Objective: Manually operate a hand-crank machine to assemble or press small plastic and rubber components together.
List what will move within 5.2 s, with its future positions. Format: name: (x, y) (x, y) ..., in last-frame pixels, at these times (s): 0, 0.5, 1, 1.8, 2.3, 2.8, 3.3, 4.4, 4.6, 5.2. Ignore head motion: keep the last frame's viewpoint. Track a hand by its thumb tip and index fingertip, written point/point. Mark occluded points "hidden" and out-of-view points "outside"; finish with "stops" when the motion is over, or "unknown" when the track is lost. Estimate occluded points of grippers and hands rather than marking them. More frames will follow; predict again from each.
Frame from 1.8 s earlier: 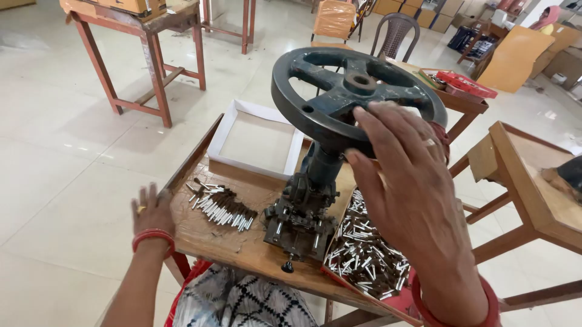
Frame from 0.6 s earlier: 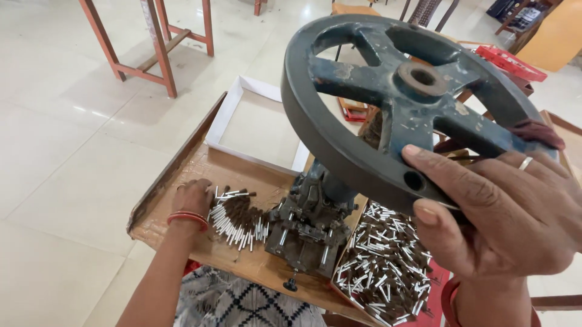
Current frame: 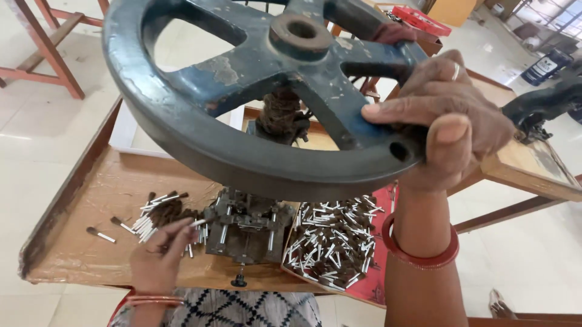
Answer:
blue metal press flywheel: (296, 56) (287, 59) (287, 59) (278, 65) (267, 51) (278, 53) (276, 65) (284, 67) (284, 62) (264, 60)
small brown-tipped white piece: (193, 224) (251, 225) (254, 218) (258, 222) (261, 224) hidden hidden hidden hidden hidden
small brown-tipped white piece: (101, 234) (101, 234) (101, 234) (101, 234) (101, 234) (101, 234) (91, 230) (252, 226) (261, 228) (289, 233)
left hand: (187, 230)/(187, 219) (253, 230)/(243, 220) (260, 253)/(248, 221) (252, 235)/(242, 222) (255, 237)/(261, 227) (114, 243)/(88, 249) (101, 244)/(84, 249) (256, 260)/(243, 229) (256, 248)/(244, 226) (278, 243)/(285, 230)
right hand: (455, 130)/(387, 105) (457, 99)/(384, 99) (461, 91)/(385, 96) (412, 114)/(355, 108) (425, 114)/(359, 105) (410, 120)/(361, 109) (439, 126)/(375, 109) (442, 123)/(371, 106) (386, 119)/(339, 131) (431, 110)/(362, 109)

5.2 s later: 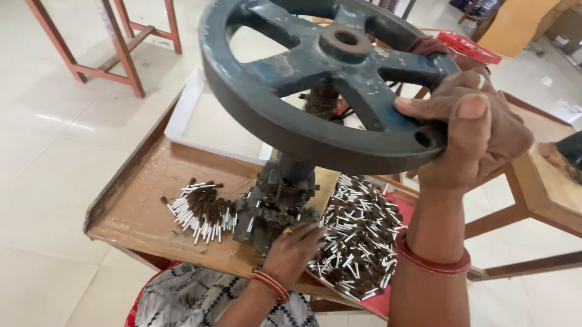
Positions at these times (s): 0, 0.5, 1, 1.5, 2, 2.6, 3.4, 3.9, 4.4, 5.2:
blue metal press flywheel: (341, 58) (357, 61) (384, 67) (355, 53) (351, 64) (353, 63) (351, 71) (331, 82) (343, 72) (338, 70)
small brown-tipped white piece: (168, 205) (168, 205) (168, 205) (168, 205) (174, 203) (273, 219) (284, 220) hidden hidden hidden
left hand: (309, 239)/(317, 228) (142, 228)/(103, 208) (135, 231)/(78, 216) (148, 217)/(137, 202) (180, 214)/(163, 206) (273, 225)/(267, 222) (280, 253)/(277, 221) (279, 238)/(275, 227) (273, 239)/(267, 232) (199, 191)/(196, 191)
right hand: (476, 106)/(414, 108) (492, 102)/(424, 105) (481, 100)/(424, 102) (492, 95)/(423, 93) (477, 108)/(418, 104) (493, 98)/(433, 105) (492, 108)/(432, 110) (265, 93)/(293, 133) (469, 135)/(409, 129) (439, 131)/(402, 117)

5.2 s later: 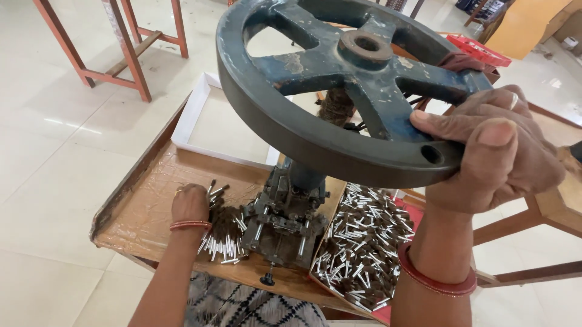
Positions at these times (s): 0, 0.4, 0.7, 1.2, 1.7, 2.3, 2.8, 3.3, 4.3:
blue metal press flywheel: (362, 64) (370, 66) (370, 71) (375, 72) (381, 67) (411, 129) (388, 98) (364, 67) (385, 82)
small brown-tipped white piece: (211, 187) (246, 212) (289, 223) (294, 222) (275, 257) (250, 301) (264, 270) (277, 238) hidden
left hand: (205, 193)/(202, 193) (244, 220)/(241, 212) (291, 227)/(284, 224) (294, 253)/(288, 224) (297, 237)/(287, 224) (245, 298)/(235, 309) outside/(258, 326) (273, 245)/(272, 238) (300, 243)/(296, 231)
right hand: (478, 127)/(430, 112) (505, 128)/(439, 113) (497, 126)/(434, 112) (500, 132)/(437, 118) (468, 130)/(410, 129) (395, 150)/(370, 150) (393, 146)/(383, 141) (530, 104)/(467, 102) (317, 101)/(324, 124)

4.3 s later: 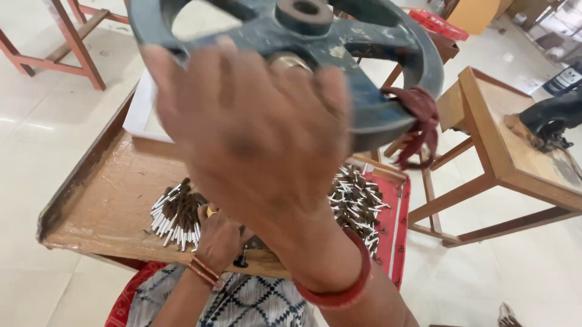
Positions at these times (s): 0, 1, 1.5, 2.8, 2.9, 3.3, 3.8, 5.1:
blue metal press flywheel: (300, 35) (278, 2) outside (280, 19) (259, 11) (302, 16) (289, 18) (284, 29)
small brown-tipped white piece: hidden hidden (138, 194) hidden hidden (300, 216) hidden hidden
left hand: (257, 227)/(252, 216) (114, 212)/(112, 211) (131, 201)/(125, 201) (238, 227)/(241, 213) (241, 226)/(236, 213) (294, 229)/(294, 219) (131, 204)/(128, 202) (246, 227)/(244, 208)
right hand: (216, 62)/(238, 93) (366, 55)/(328, 70) (394, 73)/(365, 64) (168, 45)/(220, 101) (158, 71)/(206, 90) (452, 72)/(384, 79) (439, 73)/(381, 77) (188, 66)/(232, 105)

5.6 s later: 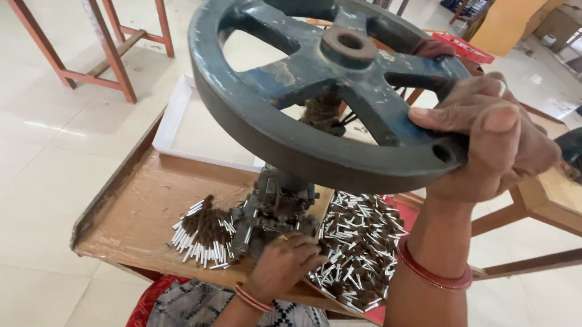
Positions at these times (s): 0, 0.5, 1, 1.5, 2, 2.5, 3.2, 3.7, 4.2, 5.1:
blue metal press flywheel: (344, 63) (353, 63) (359, 67) (359, 62) (351, 60) (338, 63) (359, 70) (360, 58) (345, 67) (353, 67)
small brown-tipped white piece: hidden (210, 196) (278, 225) (285, 224) (291, 224) hidden hidden hidden hidden hidden
small brown-tipped white piece: hidden hidden hidden hidden hidden (197, 207) (277, 225) (289, 229) (301, 234) hidden
left hand: (324, 261)/(316, 254) (200, 203)/(195, 204) (276, 232)/(272, 220) (283, 247)/(278, 226) (279, 235)/(285, 222) (191, 208)/(187, 209) (278, 229)/(271, 227) (284, 247)/(276, 220) (291, 247)/(303, 235) (260, 239)/(259, 231)
right hand: (498, 120)/(438, 118) (491, 129)/(434, 115) (494, 122)/(424, 113) (488, 121)/(419, 120) (467, 115)/(410, 122) (443, 130)/(430, 106) (486, 134)/(425, 120) (451, 112)/(398, 123) (498, 125)/(441, 122) (496, 145)/(444, 120)

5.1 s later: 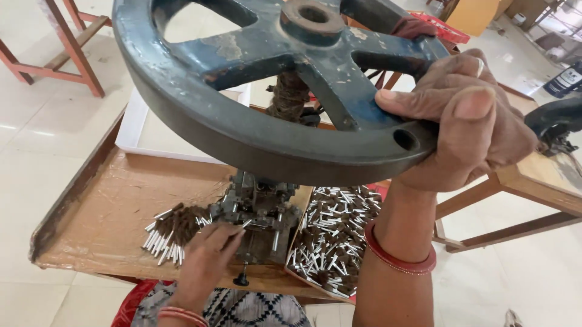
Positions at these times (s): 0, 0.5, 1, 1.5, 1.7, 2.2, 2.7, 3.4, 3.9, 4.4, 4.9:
blue metal press flywheel: (307, 40) (313, 41) (288, 48) (314, 40) (307, 43) (316, 48) (319, 41) (302, 41) (306, 38) stops
small brown-tipped white piece: (243, 226) (262, 219) hidden hidden hidden hidden hidden hidden hidden hidden hidden
small brown-tipped white piece: hidden hidden hidden (172, 208) (170, 209) (257, 223) (267, 217) hidden hidden hidden hidden
small brown-tipped white piece: hidden hidden hidden hidden hidden hidden hidden hidden (162, 214) (258, 217) (264, 214)
left hand: (240, 234)/(238, 226) (264, 248)/(254, 217) (260, 235)/(256, 214) (229, 213)/(223, 222) (156, 215)/(154, 214) (254, 233)/(252, 228) (269, 248)/(259, 218) (296, 244)/(304, 230) (152, 221)/(149, 218) (260, 224)/(251, 221) (267, 243)/(258, 217)
right hand: (467, 119)/(412, 95) (478, 98)/(403, 89) (229, 127)/(245, 107) (469, 101)/(402, 99) (443, 117)/(402, 95) (467, 112)/(403, 101) (478, 104)/(400, 98) (467, 101)/(430, 95) (448, 96)/(390, 92) (460, 100)/(389, 94) (463, 89)/(391, 92)

